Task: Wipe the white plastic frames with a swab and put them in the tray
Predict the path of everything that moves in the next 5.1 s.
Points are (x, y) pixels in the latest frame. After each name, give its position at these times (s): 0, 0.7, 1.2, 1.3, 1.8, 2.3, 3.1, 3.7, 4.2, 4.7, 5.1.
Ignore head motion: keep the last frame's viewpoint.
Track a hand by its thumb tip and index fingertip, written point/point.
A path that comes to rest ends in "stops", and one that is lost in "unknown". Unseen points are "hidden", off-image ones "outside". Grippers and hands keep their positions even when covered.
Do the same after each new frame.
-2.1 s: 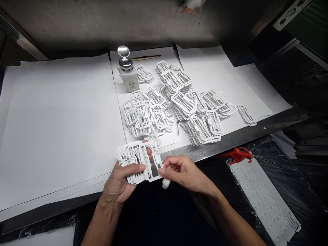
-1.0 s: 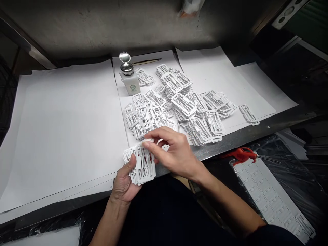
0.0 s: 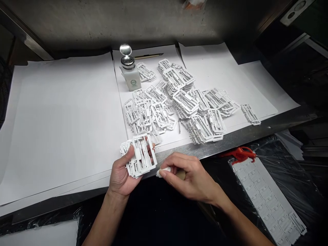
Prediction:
stack of white plastic frames: (139, 156) (138, 157) (138, 157) (138, 157) (136, 160) (144, 171) (84, 213) outside (56, 240) (59, 240) outside
white cotton swab: (162, 172) (164, 166) hidden hidden hidden (161, 168) (101, 212) outside (76, 244) (81, 245) outside
left hand: (134, 146)/(143, 138) (134, 146)/(142, 138) (134, 145)/(142, 137) (134, 145)/(143, 137) (134, 147)/(143, 139) (144, 161)/(153, 150) (98, 218)/(78, 192) outside outside/(52, 235) outside/(65, 228) outside/(74, 236)
right hand: (163, 174)/(161, 174) (164, 169)/(159, 163) (161, 165)/(153, 161) (161, 165)/(153, 161) (168, 159)/(161, 155) (152, 161)/(155, 164) (84, 208)/(100, 203) outside (55, 243)/(84, 221) (62, 244)/(88, 223) (66, 245)/(90, 225)

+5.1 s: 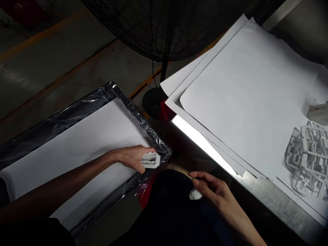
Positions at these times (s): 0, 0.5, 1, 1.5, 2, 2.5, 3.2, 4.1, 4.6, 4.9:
stack of white plastic frames: (150, 160) (152, 158) (152, 158) (153, 155) (135, 139) (138, 142) (142, 145) (137, 151) stops
white cotton swab: (195, 195) (187, 199) (183, 198) (183, 198) (183, 197) (186, 194) (203, 197) (205, 196) stops
white paper liner sheet: (79, 161) (91, 153) (99, 153) (97, 153) (87, 158) (93, 161) (104, 167) stops
left hand: (143, 170)/(156, 160) (143, 161)/(152, 156) (143, 161)/(150, 156) (146, 159)/(151, 155) (134, 149)/(144, 139) unknown
right hand: (194, 179)/(189, 176) (189, 185)/(184, 181) (183, 184)/(182, 180) (183, 184)/(182, 180) (184, 183)/(181, 179) (186, 181)/(182, 179) (202, 182)/(193, 181) (205, 181)/(195, 181) stops

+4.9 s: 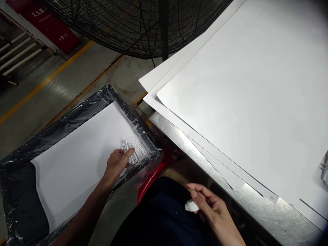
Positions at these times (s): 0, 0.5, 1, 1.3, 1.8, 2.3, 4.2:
stack of white plastic frames: (129, 152) (127, 152) (123, 154) (121, 154) (119, 156) hidden hidden
white cotton swab: (192, 206) (192, 206) (192, 207) (191, 206) (190, 207) (188, 206) (184, 206)
left hand: (133, 148)/(126, 151) (131, 148)/(122, 152) (127, 152)/(114, 155) (124, 153)/(110, 152) (121, 156)/(115, 152) unknown
right hand: (193, 190)/(186, 187) (193, 191)/(186, 186) (193, 190)/(187, 187) (191, 190)/(186, 187) (190, 190)/(185, 187) (189, 191)/(183, 187) (183, 191)/(180, 186)

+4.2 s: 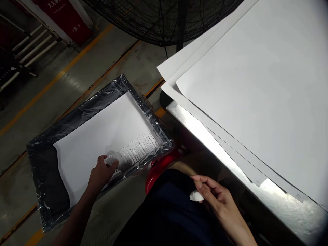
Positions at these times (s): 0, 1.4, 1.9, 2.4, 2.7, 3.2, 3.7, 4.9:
white cotton swab: (196, 196) (199, 197) (194, 193) outside hidden outside outside hidden

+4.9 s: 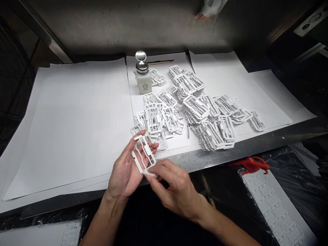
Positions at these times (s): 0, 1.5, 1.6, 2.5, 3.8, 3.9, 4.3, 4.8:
white cotton swab: (149, 174) (140, 175) (134, 177) (155, 145) (155, 156) (155, 157) (156, 157) (158, 156)
white plastic frame: (143, 154) (129, 167) (118, 173) (138, 165) (149, 180) (148, 180) (148, 179) (151, 181)
left hand: (135, 140)/(145, 131) (115, 152)/(132, 147) (106, 157)/(126, 149) (131, 146)/(148, 145) (153, 153)/(165, 169) (155, 154)/(164, 170) (155, 155)/(166, 169) (158, 157)/(169, 170)
right hand: (155, 176)/(148, 173) (144, 181)/(144, 174) (139, 177)/(137, 174) (156, 146)/(154, 144) (160, 160)/(165, 162) (160, 161)/(165, 161) (164, 158)/(168, 161) (164, 160)/(164, 165)

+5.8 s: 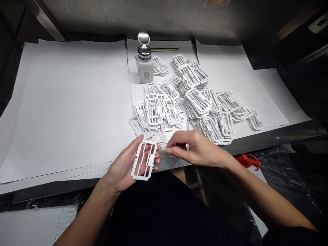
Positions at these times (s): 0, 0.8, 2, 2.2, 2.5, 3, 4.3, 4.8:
white cotton swab: (156, 158) (154, 177) (164, 164) (161, 151) (156, 146) (144, 139) (169, 76) (159, 71)
white plastic frame: (144, 160) (143, 155) (145, 151) (148, 153) (147, 152) (147, 157) (146, 107) (137, 106)
left hand: (145, 137)/(161, 146) (136, 129)/(146, 140) (136, 135)/(153, 134) (141, 135)/(156, 134) (139, 134)/(153, 131) (141, 137)/(153, 134) (157, 107)/(150, 110) (153, 108)/(144, 107)
right hand: (170, 151)/(168, 152) (150, 179)/(154, 181) (166, 168)/(162, 166) (166, 153)/(160, 147) (158, 147)/(153, 147) (150, 139)/(145, 138) (170, 74)/(167, 78) unknown

